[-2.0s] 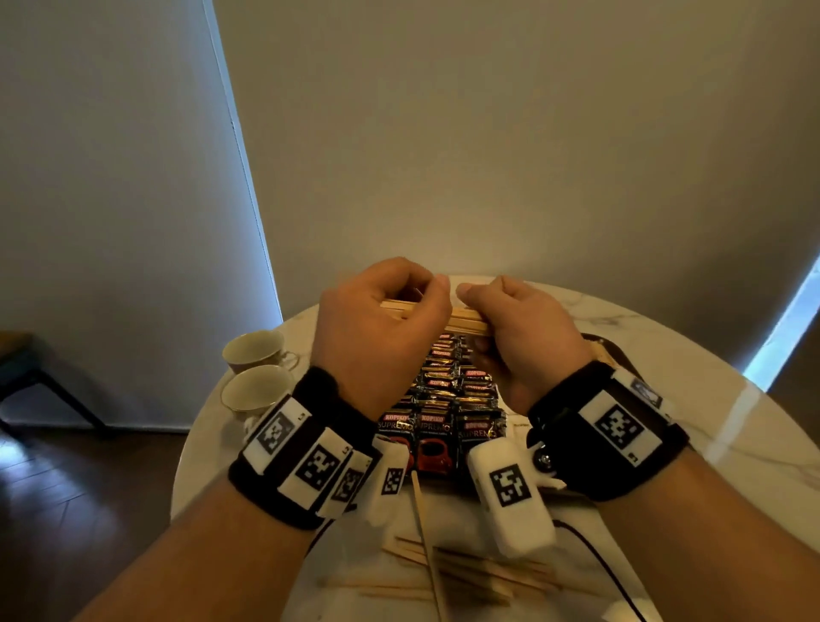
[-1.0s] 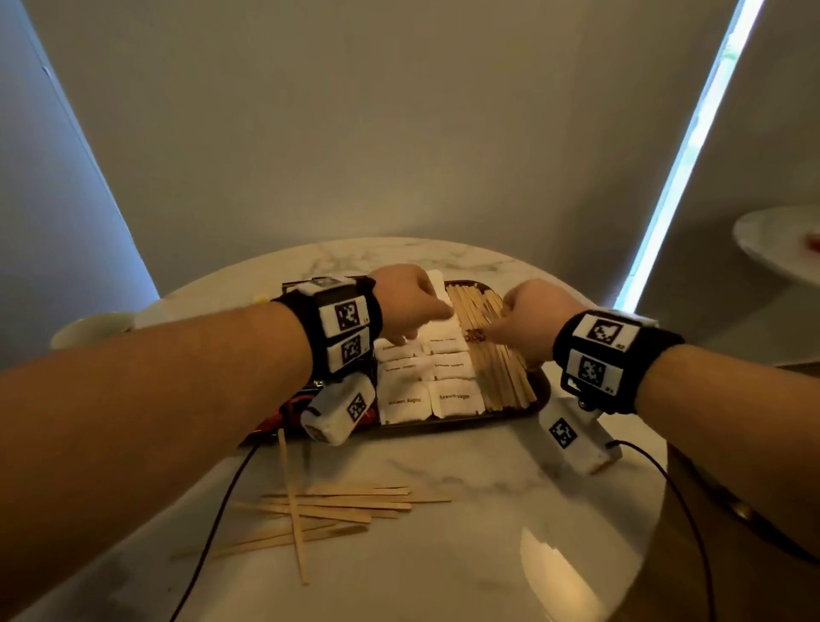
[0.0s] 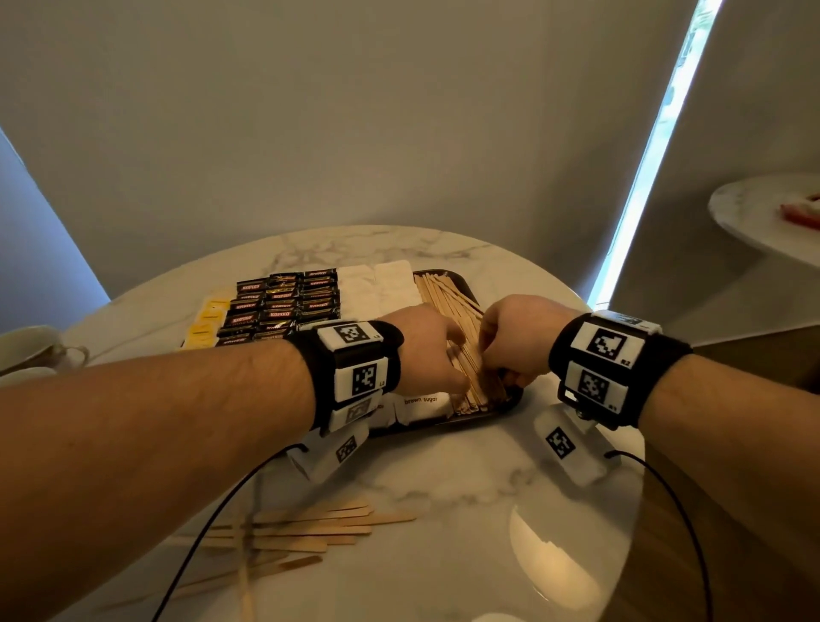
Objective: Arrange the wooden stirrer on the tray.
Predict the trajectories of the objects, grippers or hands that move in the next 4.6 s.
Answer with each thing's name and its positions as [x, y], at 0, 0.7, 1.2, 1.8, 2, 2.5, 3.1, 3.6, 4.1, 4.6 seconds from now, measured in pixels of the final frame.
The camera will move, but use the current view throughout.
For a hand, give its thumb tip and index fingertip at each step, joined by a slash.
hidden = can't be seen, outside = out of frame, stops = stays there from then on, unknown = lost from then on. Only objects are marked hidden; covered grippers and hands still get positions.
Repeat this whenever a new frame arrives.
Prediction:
bundle of wooden stirrers: [279, 536] [279, 536] [279, 536] [279, 536] [264, 541] [232, 535] [226, 522] [249, 505] [195, 406] [113, 407]
left hand: [469, 382]/[465, 338] [446, 333]/[445, 310] [463, 344]/[445, 314] [191, 532]/[244, 503] [206, 567]/[221, 545] [198, 600]/[200, 518] [182, 533]/[180, 536] [134, 478]/[134, 478] [133, 370]/[165, 365] [67, 355]/[100, 379]
right hand: [485, 358]/[487, 353] [479, 319]/[480, 314] [475, 307]/[464, 303] [328, 553]/[308, 504] [289, 517]/[282, 512] [255, 554]/[231, 518] [233, 530]/[206, 512] [233, 504]/[218, 504] [137, 416]/[133, 422] [186, 509]/[212, 492]

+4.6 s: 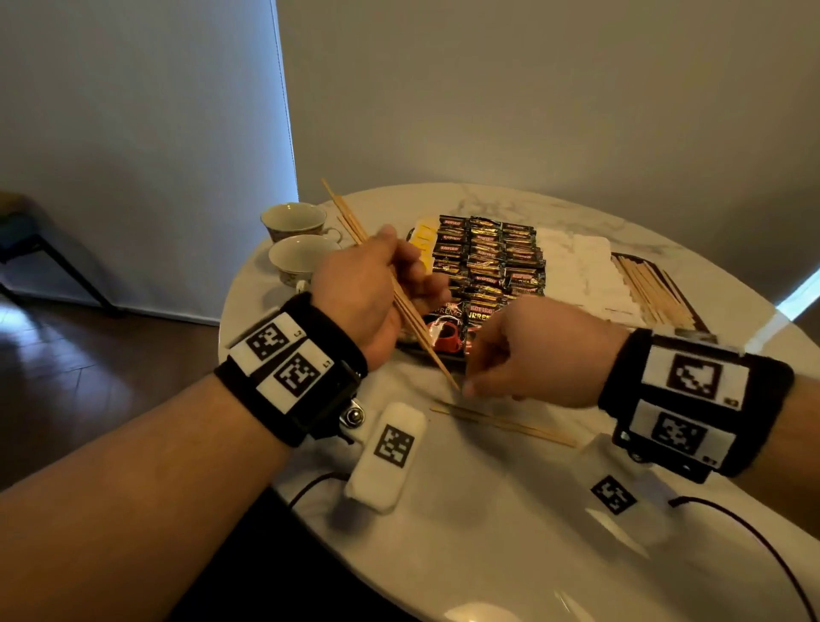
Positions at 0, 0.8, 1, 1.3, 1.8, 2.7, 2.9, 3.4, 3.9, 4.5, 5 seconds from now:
bundle of wooden stirrers: [391, 285] [385, 276] [386, 276] [434, 265] [444, 225] [494, 218] [502, 215] [557, 209] [663, 265] [645, 293] [637, 296]
few wooden stirrers: [505, 425] [536, 444] [531, 421] [468, 247] hidden hidden hidden hidden hidden hidden hidden
left hand: [388, 230]/[417, 256] [421, 224]/[406, 254] [422, 219]/[401, 254] [485, 180]/[508, 233] [461, 127]/[461, 197] [576, 123]/[534, 184] [588, 109]/[529, 177] [575, 126]/[597, 170] [681, 216]/[659, 225] [650, 277]/[639, 270] [650, 295]/[633, 278]
right hand: [455, 385]/[471, 380] [459, 411]/[459, 399] [461, 387]/[462, 380] [468, 228]/[460, 222] [516, 245]/[486, 277] [533, 223]/[502, 233] [532, 226]/[499, 239] [585, 214]/[601, 221] [664, 257]/[669, 258] [669, 267]/[680, 275] [669, 284]/[664, 279]

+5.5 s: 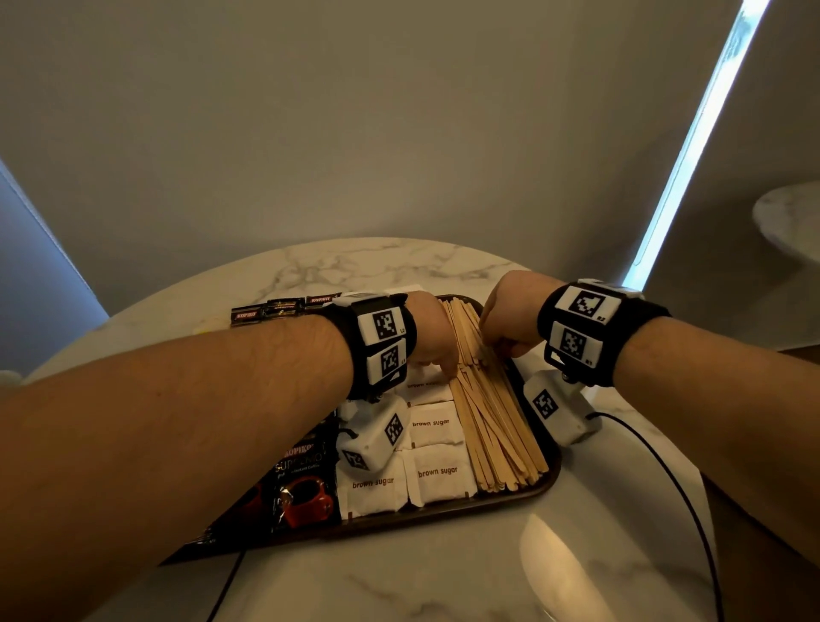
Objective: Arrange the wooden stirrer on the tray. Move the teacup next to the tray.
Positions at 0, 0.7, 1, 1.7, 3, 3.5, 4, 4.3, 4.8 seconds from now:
brown tray of sachets: [346, 408] [346, 408] [346, 408] [320, 380] [240, 308] stops
white patterned teacup: outside outside outside outside outside outside outside outside [26, 393]
left hand: [452, 361]/[443, 345] [456, 325]/[451, 326] [379, 451]/[369, 438] [303, 479]/[312, 454] [210, 350]/[207, 350] [165, 309]/[179, 316] outside outside outside
right hand: [484, 332]/[488, 332] [484, 336]/[487, 337] [487, 359]/[498, 351] [448, 337]/[473, 340] [347, 265]/[358, 281] [299, 247]/[301, 252] [25, 384]/[36, 385] [13, 392]/[33, 401] [64, 378]/[57, 409]

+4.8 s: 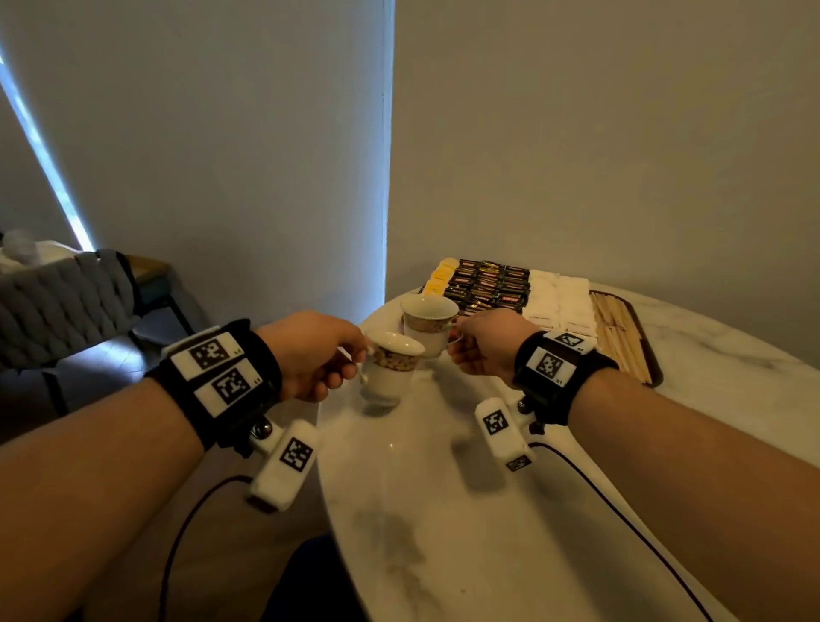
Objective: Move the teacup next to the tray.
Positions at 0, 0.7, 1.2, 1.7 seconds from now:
white patterned teacup: [391, 364] [750, 353] [704, 326] [703, 324]
white patterned teacup: [428, 323] outside [797, 346] [789, 342]
left hand: [362, 350]/[357, 362] [733, 353]/[747, 360] [708, 340]/[722, 347] [718, 331]/[712, 345]
right hand: [461, 323]/[451, 341] outside [800, 355]/[791, 373] [800, 353]/[791, 366]

